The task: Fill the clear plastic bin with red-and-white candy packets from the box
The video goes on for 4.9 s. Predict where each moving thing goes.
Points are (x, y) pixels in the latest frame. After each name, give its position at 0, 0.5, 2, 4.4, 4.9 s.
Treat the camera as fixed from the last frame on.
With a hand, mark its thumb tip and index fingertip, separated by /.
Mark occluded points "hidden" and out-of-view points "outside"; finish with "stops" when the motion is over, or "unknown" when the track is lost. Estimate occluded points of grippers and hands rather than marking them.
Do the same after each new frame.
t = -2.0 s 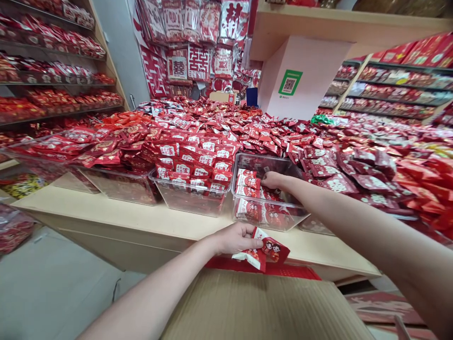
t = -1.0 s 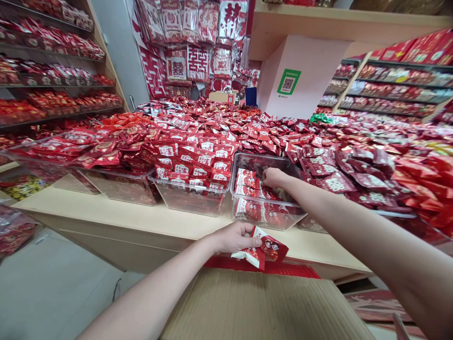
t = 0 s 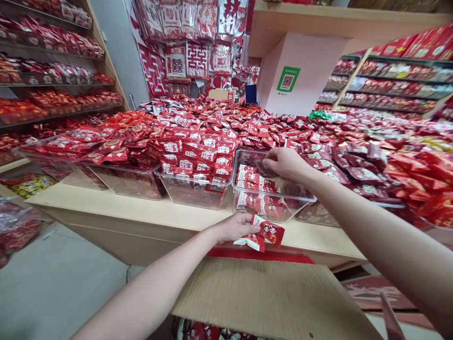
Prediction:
right hand: (265, 167)/(267, 168) (274, 235)/(278, 237) (265, 183)/(265, 179) (265, 182)/(267, 181) (262, 178)/(265, 176)

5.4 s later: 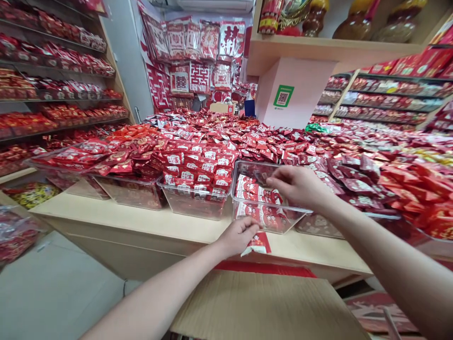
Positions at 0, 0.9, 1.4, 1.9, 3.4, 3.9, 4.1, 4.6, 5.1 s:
red-and-white candy packet: (258, 244) (268, 240) (271, 227) (301, 247) hidden hidden hidden hidden hidden
left hand: (260, 226)/(262, 230) (262, 231)/(274, 229) (267, 239)/(262, 227) (287, 242)/(287, 233) unknown
right hand: (268, 184)/(273, 190) (279, 232)/(276, 226) (274, 232)/(280, 225) (306, 256)/(298, 243) (271, 176)/(270, 177) (271, 180)/(269, 181) (275, 171)/(272, 170) (263, 176)/(261, 177) (261, 183)/(260, 181)

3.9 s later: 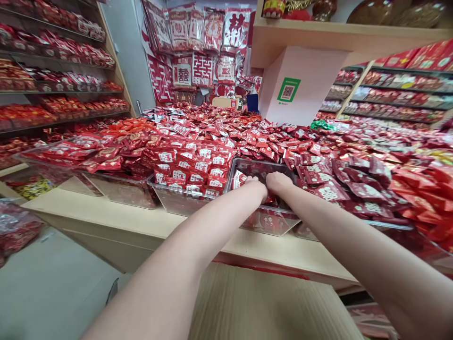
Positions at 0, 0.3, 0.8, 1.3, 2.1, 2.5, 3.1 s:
right hand: (271, 181)/(268, 182) (275, 172)/(272, 171) (262, 176)/(260, 177) (260, 184)/(259, 181) (262, 184)/(259, 180) (296, 168)/(296, 166) (350, 266)/(339, 271)

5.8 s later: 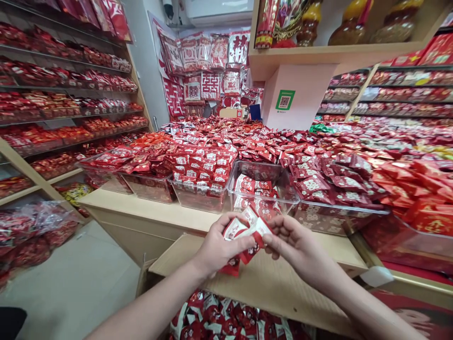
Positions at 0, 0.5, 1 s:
handful of red-and-white candy packets: (244, 237) (257, 225) (252, 236)
left hand: (253, 242)/(243, 226) (263, 220)/(257, 214) (257, 222)/(251, 218)
right hand: (266, 236)/(265, 234) (279, 226)/(282, 225) (279, 234)/(274, 229)

